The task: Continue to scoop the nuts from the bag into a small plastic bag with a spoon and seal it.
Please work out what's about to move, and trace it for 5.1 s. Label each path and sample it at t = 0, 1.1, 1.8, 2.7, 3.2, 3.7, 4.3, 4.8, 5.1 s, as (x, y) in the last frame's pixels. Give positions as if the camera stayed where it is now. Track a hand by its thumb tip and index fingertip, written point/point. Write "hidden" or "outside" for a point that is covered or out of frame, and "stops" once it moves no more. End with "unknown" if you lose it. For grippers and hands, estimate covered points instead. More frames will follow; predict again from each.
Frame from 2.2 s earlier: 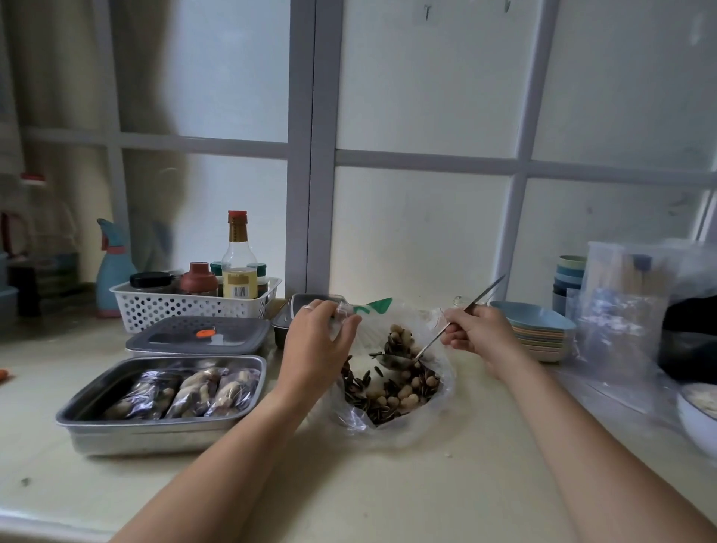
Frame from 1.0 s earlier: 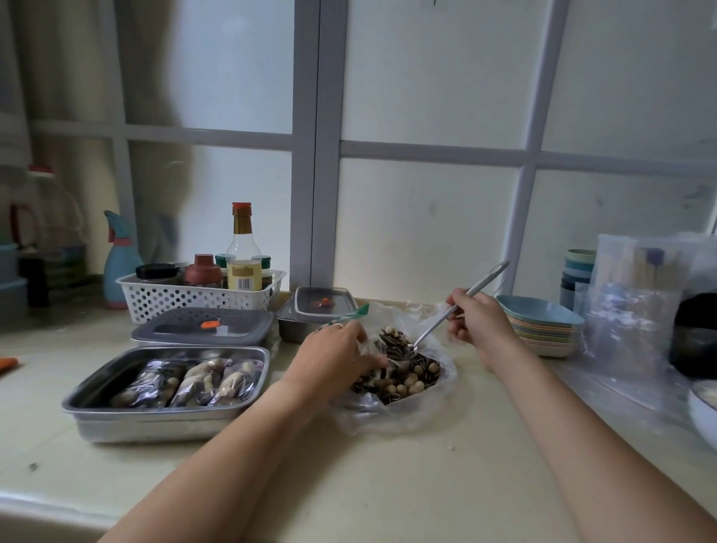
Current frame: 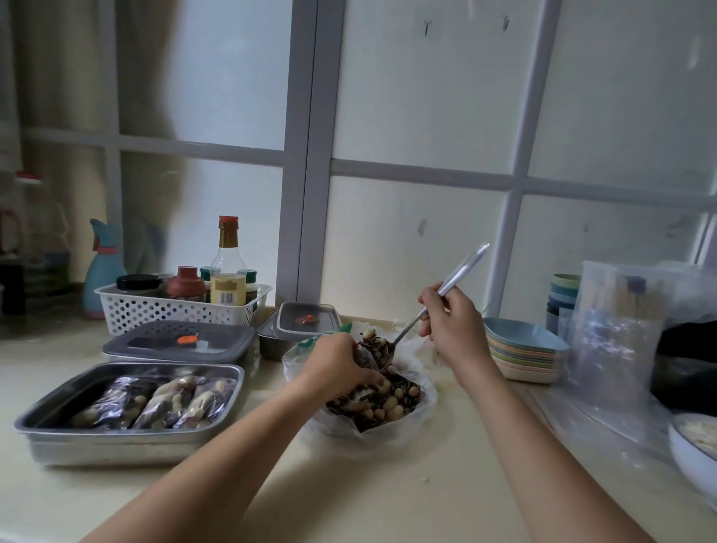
long-handled metal spoon: (431, 303) (421, 288) (417, 288) (391, 277) (401, 276) (401, 278) (411, 315) (400, 319) (392, 333)
small clear zip bag: (363, 364) (369, 353) (371, 357) (366, 348) (365, 350) (362, 355) (342, 342) stops
left hand: (379, 377)/(357, 361) (393, 366)/(367, 326) (392, 372)/(363, 326) (386, 351)/(353, 312) (388, 353)/(355, 313) (386, 351)/(353, 312) (363, 336)/(333, 305) (365, 346)/(333, 315) (360, 338)/(330, 317)
right hand: (428, 291)/(421, 301) (416, 275)/(413, 288) (406, 282)/(403, 294) (384, 271)/(387, 276) (398, 265)/(400, 269) (397, 269)/(397, 274) (407, 299)/(403, 316) (391, 301)/(395, 322) (388, 313)/(386, 335)

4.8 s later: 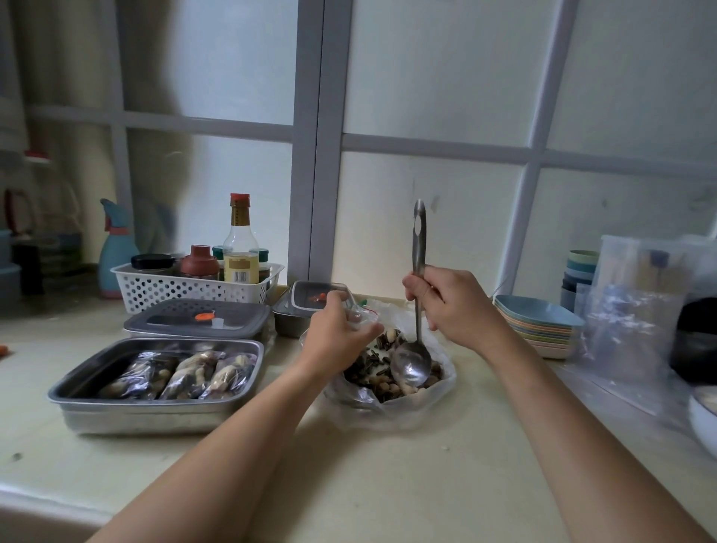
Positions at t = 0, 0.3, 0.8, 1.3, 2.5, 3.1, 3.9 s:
long-handled metal spoon: (418, 294) (409, 309) (438, 316) (464, 299) (416, 260) (435, 257) (436, 316)
small clear zip bag: (358, 321) (356, 318) (358, 322) (384, 346) (373, 335) (367, 332) (353, 319)
left hand: (382, 322)/(348, 292) (376, 314)/(345, 294) (380, 323)/(350, 297) (405, 360)/(392, 323) (403, 337)/(377, 318) (391, 329)/(375, 318) (367, 306)/(350, 304)
right hand: (408, 277)/(413, 297) (405, 288)/(403, 311) (443, 290)/(434, 310) (478, 268)/(462, 289) (410, 248)/(412, 262) (435, 244)/(427, 255) (442, 286)/(439, 310)

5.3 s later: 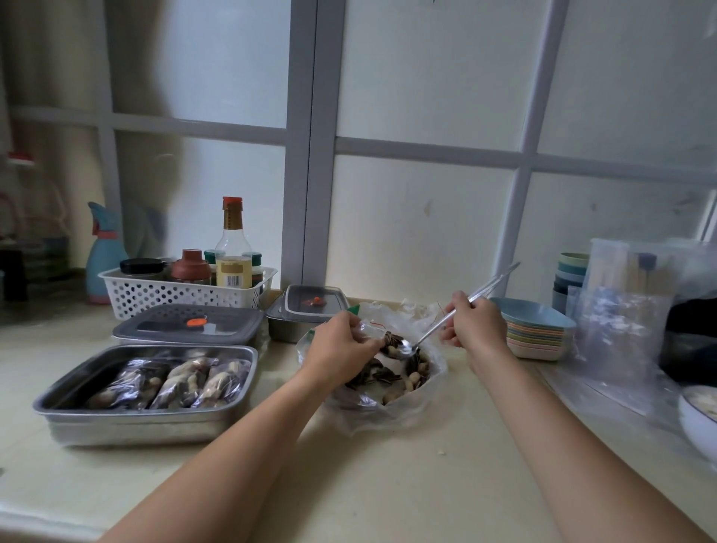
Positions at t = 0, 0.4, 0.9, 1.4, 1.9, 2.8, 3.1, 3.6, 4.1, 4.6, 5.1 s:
long-handled metal spoon: (450, 315) (462, 297) (418, 263) (410, 266) (441, 312) (439, 335) (442, 337) (445, 333) (441, 317) (442, 308) (438, 299)
small clear zip bag: (365, 346) (374, 345) (372, 339) (363, 342) (356, 327) (361, 333) (361, 329) (362, 333) (358, 334) (361, 335) (367, 342)
left hand: (382, 337)/(361, 322) (388, 350)/(370, 322) (397, 344)/(372, 322) (389, 330)/(367, 318) (373, 315)/(364, 314) (376, 320)/(367, 317) (377, 321)/(367, 317) (374, 324)/(362, 312) (373, 327)/(355, 308) (373, 328)/(358, 310) (383, 335)/(363, 317)
right hand: (461, 298)/(449, 313) (480, 276)/(464, 292) (411, 251)/(411, 265) (408, 254)/(406, 265) (452, 292)/(441, 310) (432, 328)/(451, 357) (433, 324)/(438, 356) (432, 331)/(439, 355) (446, 294)/(438, 316) (443, 286)/(445, 315) (423, 287)/(428, 302)

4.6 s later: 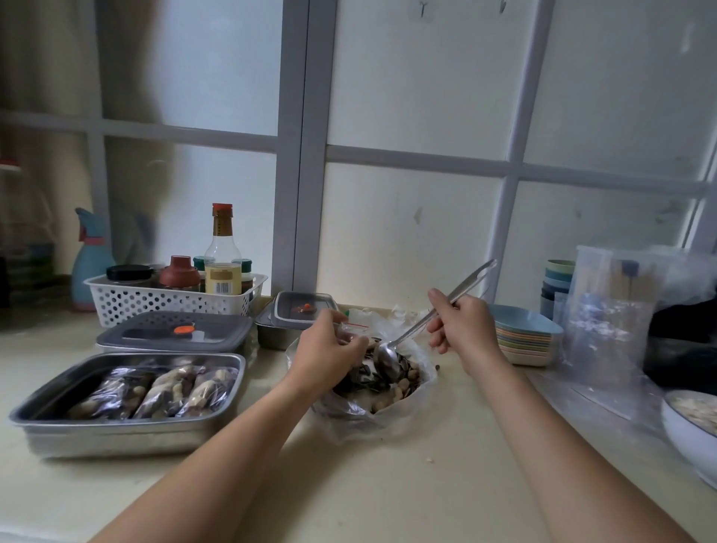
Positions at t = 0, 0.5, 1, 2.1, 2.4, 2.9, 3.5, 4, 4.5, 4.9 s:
long-handled metal spoon: (431, 315) (427, 305) (422, 302) (447, 297) (437, 281) (398, 275) (418, 315) (416, 331) (423, 329) (436, 312)
small clear zip bag: (351, 341) (356, 348) (357, 347) (357, 352) (355, 351) (346, 348) (326, 318) (331, 318) (343, 342) (352, 346)
left hand: (362, 335)/(347, 317) (373, 342)/(353, 324) (374, 343)/(353, 324) (374, 345)/(349, 330) (375, 347)/(351, 328) (370, 336)/(343, 317) (329, 301)/(319, 293) (340, 306)/(326, 295) (358, 329)/(335, 316) (369, 339)/(346, 333)
right hand: (432, 293)/(434, 321) (411, 294)/(417, 308) (405, 307)/(409, 313) (463, 279)/(447, 295) (444, 258)/(430, 277) (397, 262)/(390, 269) (429, 287)/(421, 313) (418, 315)/(412, 329) (420, 324)/(421, 329) (444, 300)/(432, 312)

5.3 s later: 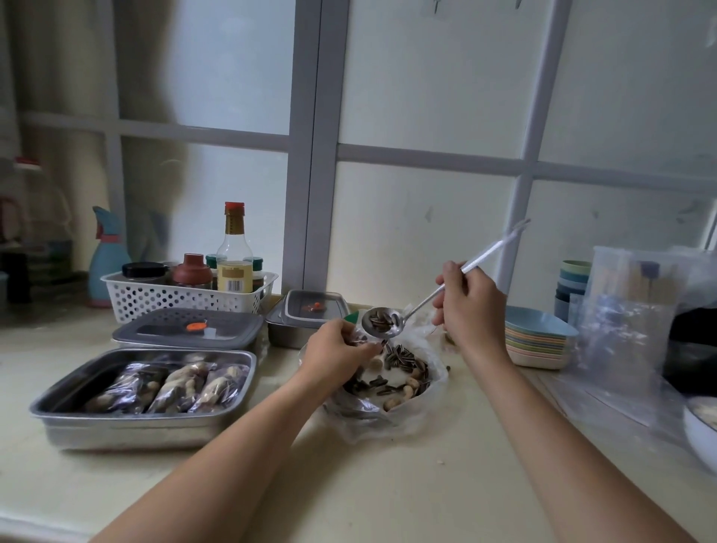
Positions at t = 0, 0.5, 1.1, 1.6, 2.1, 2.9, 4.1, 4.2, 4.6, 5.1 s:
long-handled metal spoon: (444, 287) (423, 270) (438, 325) (411, 367) stops
small clear zip bag: (360, 350) (356, 347) (349, 334) (355, 335) (360, 340) (371, 337) (365, 337) (367, 339) stops
left hand: (390, 345)/(365, 338) (380, 339)/(364, 334) (369, 320)/(347, 321) (381, 329)/(349, 317) (393, 352)/(354, 321) (393, 351)/(376, 333) (380, 318)/(379, 318) (381, 322)/(382, 319) (386, 325)/(384, 330) (386, 315)/(389, 325)
right hand: (453, 263)/(440, 284) (420, 262)/(411, 274) (455, 301)/(443, 320) (409, 342)/(425, 370) (366, 332)/(369, 335) (377, 308)/(374, 302) (382, 310)/(384, 300) (377, 313)/(375, 309) (385, 318)/(385, 322) (390, 305)/(388, 316)

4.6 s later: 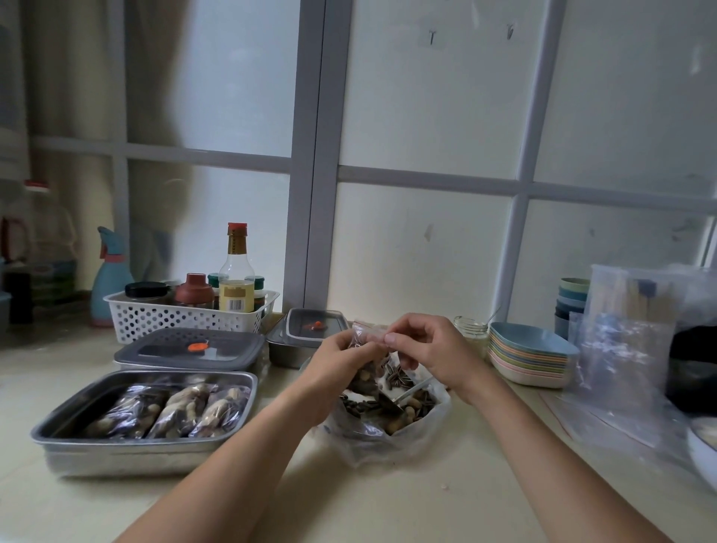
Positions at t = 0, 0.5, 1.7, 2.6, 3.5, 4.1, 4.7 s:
left hand: (387, 346)/(385, 350) (387, 335)/(390, 345) (372, 319)/(377, 345) (392, 362)/(381, 350) (385, 344)/(383, 337) (380, 336)/(383, 336) (380, 335)/(380, 342)
right hand: (386, 338)/(386, 342) (391, 325)/(389, 337) (390, 341)/(390, 346) (405, 327)/(394, 333) (389, 334)/(387, 334) (385, 331)/(389, 338) (381, 332)/(383, 342)

